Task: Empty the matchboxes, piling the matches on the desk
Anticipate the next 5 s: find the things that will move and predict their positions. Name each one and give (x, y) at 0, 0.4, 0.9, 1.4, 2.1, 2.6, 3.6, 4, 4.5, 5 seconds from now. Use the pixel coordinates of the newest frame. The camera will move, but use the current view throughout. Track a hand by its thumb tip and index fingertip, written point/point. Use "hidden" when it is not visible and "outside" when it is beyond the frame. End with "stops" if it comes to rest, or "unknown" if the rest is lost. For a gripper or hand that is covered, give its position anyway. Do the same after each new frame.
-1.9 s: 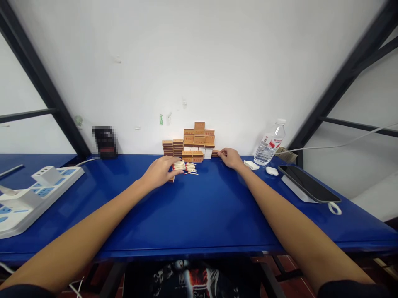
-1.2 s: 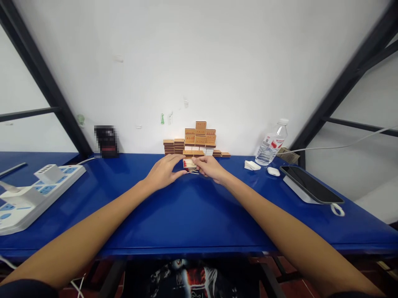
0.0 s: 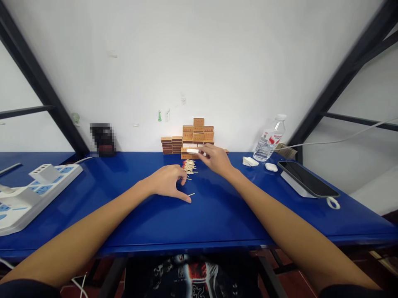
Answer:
white matchbox tray: (193, 151) (222, 137) (229, 147) (239, 160) (243, 167) stops
orange matchbox sleeve: hidden hidden hidden (167, 175) (177, 164) (181, 163) (227, 149) (223, 149) stops
white matchbox tray: hidden hidden hidden hidden hidden (174, 164) (186, 162) (184, 162) (185, 162) (187, 164)
left hand: (191, 203)/(181, 187) (186, 177)/(184, 179) (185, 171)/(184, 173) (171, 169)/(161, 167) (176, 171)/(173, 166) (183, 171)/(183, 161) (184, 169)/(182, 164) (182, 168)/(181, 163) (183, 168)/(182, 163) (183, 170)/(186, 160)
right hand: (198, 154)/(196, 151) (226, 140)/(225, 139) (232, 146)/(234, 153) (240, 159)/(250, 163) (196, 156)/(195, 160) (185, 161)/(188, 167) (230, 147)/(231, 150) (228, 152)/(228, 150) (230, 149)/(229, 148) (187, 158)/(190, 167)

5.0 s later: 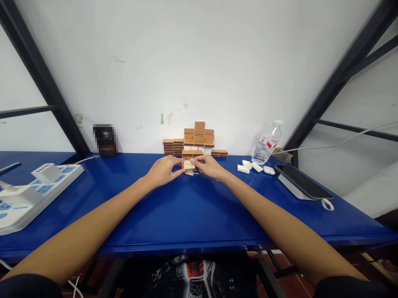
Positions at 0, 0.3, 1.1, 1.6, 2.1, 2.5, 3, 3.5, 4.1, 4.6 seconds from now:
white matchbox tray: (188, 165) (193, 156) (188, 162) (195, 152) (231, 148) (242, 164) stops
orange matchbox sleeve: hidden hidden hidden hidden hidden hidden (167, 141) (168, 141) (168, 143) (155, 148)
left hand: (184, 170)/(187, 161) (189, 177)/(184, 177) (189, 182)/(189, 179) (186, 175)/(185, 174) (187, 173)/(185, 173) (186, 174)/(186, 175) (166, 146)/(159, 138) (173, 149)/(167, 146) (168, 157)/(167, 149) (153, 164)/(150, 153)
right hand: (189, 159)/(191, 168) (193, 150)/(196, 158) (190, 163)/(190, 162) (200, 155)/(196, 152) (233, 146)/(236, 151) (241, 162)/(251, 164) (245, 155)/(247, 158) stops

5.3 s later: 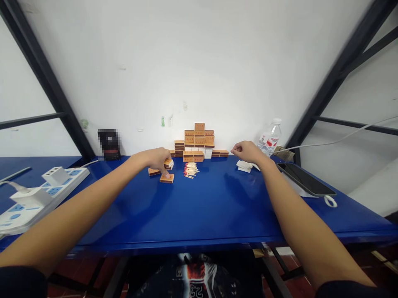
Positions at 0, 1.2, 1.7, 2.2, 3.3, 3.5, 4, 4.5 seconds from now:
orange matchbox sleeve: (168, 163) (189, 161) (187, 157) (185, 160) (182, 158) (185, 159) (202, 150) (226, 146)
left hand: (170, 178)/(162, 166) (194, 174)/(194, 161) (190, 165)/(186, 156) (192, 164)/(188, 155) (190, 162)/(186, 154) (188, 163)/(187, 156) (189, 165)/(184, 159) (188, 162)/(187, 155)
right hand: (232, 151)/(233, 155) (181, 164)/(187, 160) (197, 147)/(201, 153) (192, 152)/(194, 157) (203, 145)/(209, 144) (180, 166)/(182, 163) (204, 148)/(205, 153) (227, 143)/(231, 147)

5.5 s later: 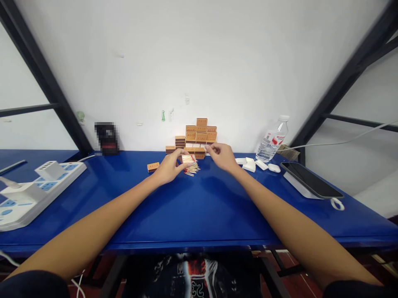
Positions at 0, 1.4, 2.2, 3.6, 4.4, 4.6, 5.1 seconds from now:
white matchbox tray: (188, 159) (194, 156) (198, 164) (202, 156) (251, 154) (254, 155) (251, 160)
left hand: (191, 164)/(188, 156) (194, 164)/(193, 160) (193, 168)/(192, 159) (191, 177)/(189, 176) (188, 171)/(186, 172) (173, 158)/(168, 158) (158, 169)/(152, 163)
right hand: (205, 146)/(209, 155) (191, 158)/(192, 163) (198, 159)/(204, 166) (206, 157)/(206, 157) (254, 152)/(262, 156) (258, 153)/(263, 159) (256, 151)/(260, 153)

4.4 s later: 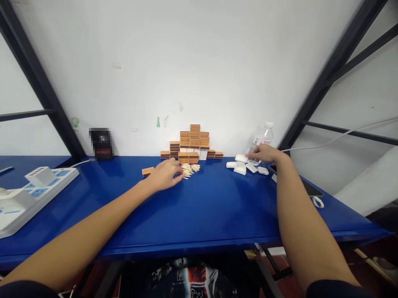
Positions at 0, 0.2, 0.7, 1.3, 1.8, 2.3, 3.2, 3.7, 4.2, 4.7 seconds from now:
orange matchbox sleeve: (148, 171) (148, 171) (149, 172) (178, 163) (185, 161) (223, 149) (219, 151) stops
white matchbox tray: hidden hidden hidden hidden (176, 161) (178, 163) (187, 167) (200, 159) (195, 159) (194, 160)
left hand: (183, 175)/(181, 176) (168, 163)/(164, 163) (154, 174)/(147, 168) (179, 167)/(178, 162) (180, 168)/(179, 161) (182, 169)/(178, 163) (189, 172)/(187, 165) (181, 170)/(181, 162) stops
right hand: (245, 157)/(253, 161) (249, 158)/(254, 163) (246, 155)/(251, 157) (181, 158)/(180, 164) (187, 160)/(190, 166) (226, 148)/(227, 150) (187, 163)/(191, 173) (201, 155)/(204, 163) (196, 161)/(199, 162) (196, 162)/(198, 162)

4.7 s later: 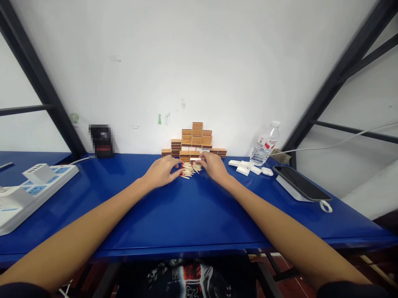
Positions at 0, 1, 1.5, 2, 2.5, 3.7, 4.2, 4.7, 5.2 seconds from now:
white matchbox tray: (196, 159) (221, 142) (246, 161) (247, 162) (247, 162) (247, 162) (247, 162) (247, 162) hidden
orange matchbox sleeve: (165, 169) (165, 169) (166, 166) (168, 168) (180, 160) (189, 157) (215, 147) (224, 145) hidden
left hand: (181, 170)/(183, 164) (170, 161)/(165, 161) (167, 167)/(158, 168) (171, 171)/(162, 171) (180, 163)/(176, 159) (184, 165)/(182, 157) (182, 162)/(179, 153) stops
right hand: (198, 161)/(200, 161) (221, 142)/(223, 143) (245, 159)/(255, 162) (243, 154)/(248, 155) (189, 155)/(190, 159) (191, 153)/(195, 161) (217, 142)/(217, 150) (227, 144)/(227, 149) unknown

